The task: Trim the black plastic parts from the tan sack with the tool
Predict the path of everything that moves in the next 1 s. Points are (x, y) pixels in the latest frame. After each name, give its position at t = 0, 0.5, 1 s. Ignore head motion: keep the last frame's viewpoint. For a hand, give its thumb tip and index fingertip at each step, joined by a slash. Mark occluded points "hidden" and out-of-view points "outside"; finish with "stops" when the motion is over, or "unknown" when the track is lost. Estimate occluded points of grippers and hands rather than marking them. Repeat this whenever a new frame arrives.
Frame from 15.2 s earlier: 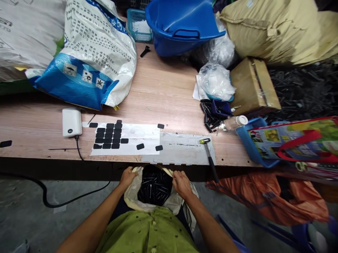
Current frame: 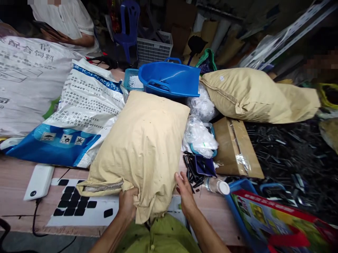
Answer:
left hand: (138, 192)/(136, 184) (142, 186)/(139, 183) (143, 185)/(140, 182)
right hand: (178, 174)/(180, 171) (179, 166)/(173, 165) (185, 186)/(185, 179)

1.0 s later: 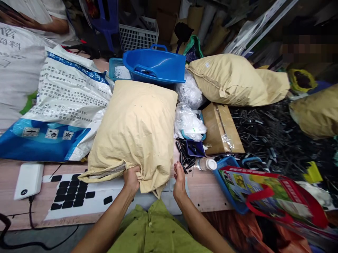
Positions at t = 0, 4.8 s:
tan cloth sack: (136, 134) (140, 124)
right hand: (179, 166)/(178, 162) (159, 164)/(150, 161)

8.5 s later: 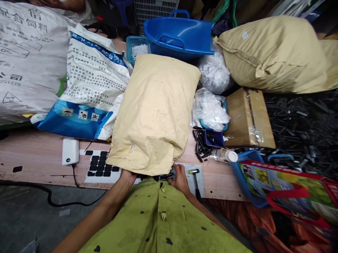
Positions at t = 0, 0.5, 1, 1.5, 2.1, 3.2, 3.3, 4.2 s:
tan cloth sack: (154, 115) (154, 116) (155, 116) (154, 116) (156, 108) (158, 101) (157, 102) (154, 112)
bunch of black plastic parts: (161, 177) (142, 164) stops
left hand: (133, 160)/(136, 156) (132, 165)/(131, 162) (127, 167)/(123, 168) (127, 169)/(118, 167) (132, 151)/(136, 149) (130, 140)/(125, 132) (125, 149)/(117, 141) (117, 176)/(114, 169)
right hand: (171, 178)/(172, 165) (170, 169)/(172, 160) (174, 167)/(178, 157) (176, 168)/(174, 158) (181, 150)/(175, 145) (172, 140)/(171, 142) (172, 140)/(170, 142) (180, 166)/(180, 149)

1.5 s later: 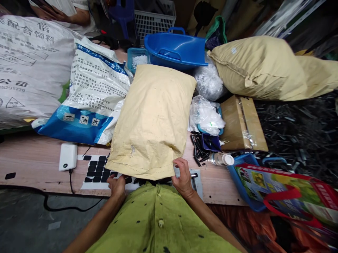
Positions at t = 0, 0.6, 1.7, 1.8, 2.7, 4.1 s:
tan cloth sack: (153, 121) (155, 113) (157, 107) (156, 107) (153, 117) (153, 117)
bunch of black plastic parts: (151, 182) (151, 182) (151, 182) (151, 182) (151, 182) (145, 174)
left hand: (126, 174)/(117, 172) (132, 155)/(135, 152) (130, 143)/(125, 136) (125, 153)/(117, 145) (116, 181)/(112, 174) (137, 178)/(136, 173)
right hand: (175, 172)/(173, 161) (179, 154)/(174, 149) (171, 143)/(169, 146) (170, 144)/(169, 145) (179, 169)/(179, 153) (161, 183)/(162, 176)

